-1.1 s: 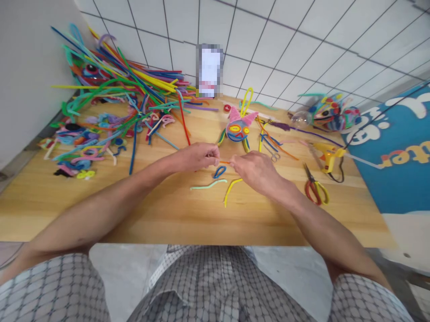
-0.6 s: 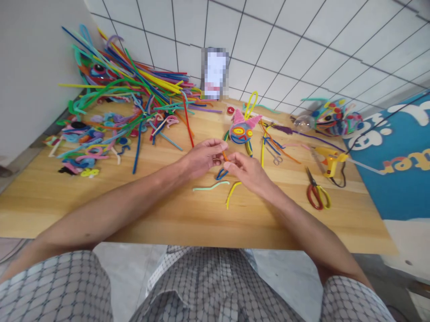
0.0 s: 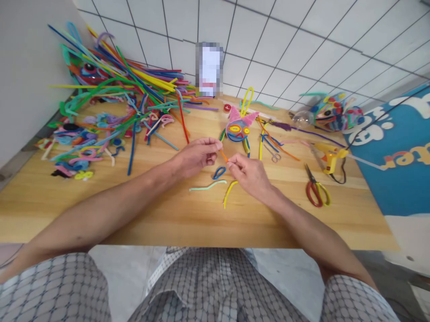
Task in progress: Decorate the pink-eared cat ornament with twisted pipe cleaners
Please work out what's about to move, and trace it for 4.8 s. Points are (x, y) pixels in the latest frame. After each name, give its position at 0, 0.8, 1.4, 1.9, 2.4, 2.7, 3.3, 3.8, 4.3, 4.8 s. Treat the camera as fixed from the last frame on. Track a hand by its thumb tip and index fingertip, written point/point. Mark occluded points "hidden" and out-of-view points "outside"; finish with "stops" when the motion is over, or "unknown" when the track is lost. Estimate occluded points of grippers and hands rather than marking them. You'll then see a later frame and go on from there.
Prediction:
orange pipe cleaner: (224, 157) (226, 164) (234, 183) (243, 186) (245, 186) (243, 185) (241, 192) (239, 190) (241, 190) (219, 161)
left hand: (224, 147)/(219, 148) (217, 160)/(216, 162) (230, 149)/(224, 151) (227, 157)/(224, 157) (228, 153)/(223, 154) (226, 159)/(225, 153) (225, 157)/(221, 160) (223, 160)/(222, 160) (227, 151)/(220, 156) (214, 139)/(210, 142)
right hand: (228, 166)/(228, 171) (233, 167)/(230, 171) (222, 158)/(225, 163) (225, 161)/(226, 164) (226, 162)/(228, 166) (229, 164)/(231, 168) (227, 168)/(229, 173) (227, 167)/(228, 172) (225, 168)/(226, 173) (220, 172)/(217, 178)

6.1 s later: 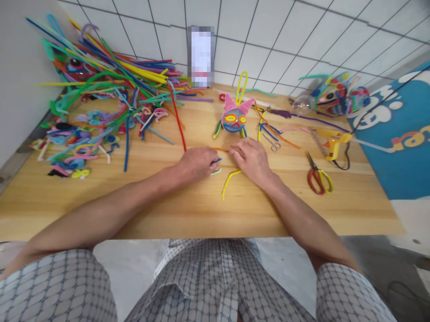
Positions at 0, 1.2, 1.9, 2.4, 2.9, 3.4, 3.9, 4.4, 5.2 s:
blue pipe cleaner: (217, 161) (229, 158) (222, 167) (227, 157) (225, 160) (223, 160) (218, 149) (228, 145) (225, 152)
left hand: (218, 165)/(212, 168) (230, 152)/(222, 153) (231, 155)/(223, 157) (229, 148)/(220, 154) (232, 154)/(223, 167) (223, 131)/(209, 154) (215, 127)/(214, 134) (226, 141)/(225, 146) (219, 153)/(218, 157)
right hand: (231, 150)/(229, 149) (232, 147)/(239, 160) (227, 154)/(233, 169) (232, 148)/(226, 160) (228, 157)/(229, 168) (234, 144)/(241, 162) (229, 149)/(229, 156) (227, 153)/(226, 158) (231, 152)/(230, 154)

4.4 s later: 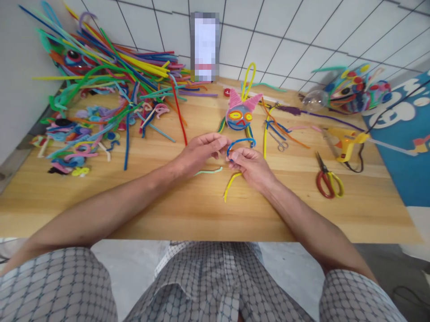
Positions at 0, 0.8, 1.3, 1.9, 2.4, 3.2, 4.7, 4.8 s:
orange pipe cleaner: (228, 150) (228, 150) (228, 150) (228, 150) (228, 150) (228, 150) (211, 149) (210, 147)
blue pipe cleaner: (232, 145) (226, 153) (231, 150) (231, 164) (231, 172) (241, 176) (225, 148) (223, 147)
left hand: (231, 141)/(229, 145) (223, 153)/(221, 157) (222, 148)/(221, 155) (217, 169)/(207, 172) (207, 176)/(213, 179) (233, 186)/(217, 188) (194, 145)/(192, 147) (191, 143)/(190, 144)
right hand: (230, 154)/(230, 158) (235, 153)/(234, 155) (250, 149)/(247, 153) (252, 161)/(251, 163) (246, 170)/(244, 176) (242, 170)/(241, 173) (232, 155)/(235, 155) (231, 153)/(233, 155)

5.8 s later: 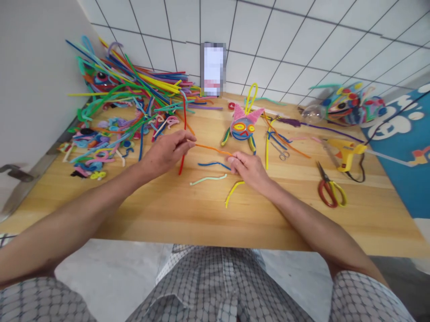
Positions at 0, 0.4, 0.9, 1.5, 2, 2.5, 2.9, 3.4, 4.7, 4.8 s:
orange pipe cleaner: (212, 148) (217, 166) (220, 163) (213, 148) (213, 148) (213, 148) (213, 148) (213, 148) (213, 148) (224, 133)
yellow pipe cleaner: (234, 186) (234, 186) (234, 186) (230, 191) (225, 176) (225, 173) (224, 172) (223, 181) (205, 180) (201, 173)
left hand: (193, 143)/(194, 144) (196, 172)/(194, 176) (199, 164)/(192, 167) (200, 175)/(195, 177) (223, 177)/(214, 187) (214, 177)/(205, 186) (213, 177)/(214, 179) (213, 184)/(218, 187) (155, 144)/(154, 145) (148, 136)/(147, 140)
right hand: (228, 157)/(229, 167) (240, 161)/(246, 174) (242, 161)/(242, 168) (235, 186)/(237, 189) (230, 176)/(227, 175) (239, 175)/(235, 173) (240, 174)/(237, 175) (239, 178)/(237, 181) (223, 170)/(225, 160) (222, 166)/(223, 162)

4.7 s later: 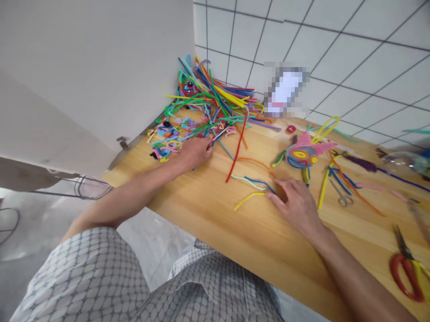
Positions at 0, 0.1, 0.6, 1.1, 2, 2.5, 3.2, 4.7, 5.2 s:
orange pipe cleaner: (259, 164) (276, 154) (271, 160) stops
pink and white twisted pipe cleaner: (226, 131) (226, 131) (226, 129) (223, 113) (237, 116) (231, 126) (231, 128) (236, 126) (303, 181)
small blue and pink coil: hidden hidden hidden hidden hidden hidden (239, 123) (258, 195) (258, 195)
left hand: (211, 147)/(209, 147) (209, 139)/(206, 142) (218, 135)/(214, 132) (217, 114)/(214, 120) (235, 124)/(234, 124) (232, 121)/(234, 116) (235, 126)/(238, 116) (239, 124)/(237, 126) (301, 184)/(298, 182)
right hand: (268, 192)/(272, 182) (268, 188)/(269, 184) (268, 193)/(264, 192) (268, 192)/(263, 191) (266, 191)/(263, 191) (266, 191)/(263, 191) (264, 192)/(263, 190) (265, 196)/(263, 185) (300, 182)/(290, 178)

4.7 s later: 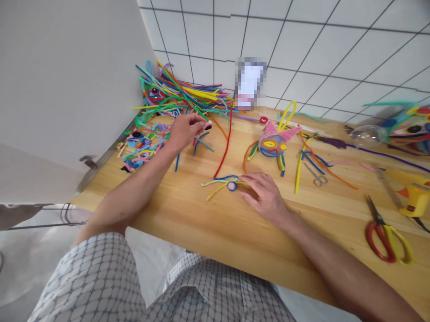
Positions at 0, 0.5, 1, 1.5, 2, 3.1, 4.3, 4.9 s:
pink and white twisted pipe cleaner: (206, 126) (272, 170) (263, 187) (263, 188) (261, 190) (268, 195) (266, 196) (264, 220)
left hand: (207, 123)/(207, 125) (267, 173)/(266, 171) (255, 186)/(256, 191) (256, 191)/(247, 192) (249, 179)/(241, 183) (259, 193)/(253, 197) (255, 195)/(256, 198) (263, 216)/(247, 219)
right hand: (241, 191)/(238, 180) (265, 172)/(260, 169) (264, 188)/(263, 189) (263, 189)/(262, 190) (265, 193)/(263, 194) (273, 191)/(269, 191) (271, 193)/(262, 193) (260, 220)/(263, 229)

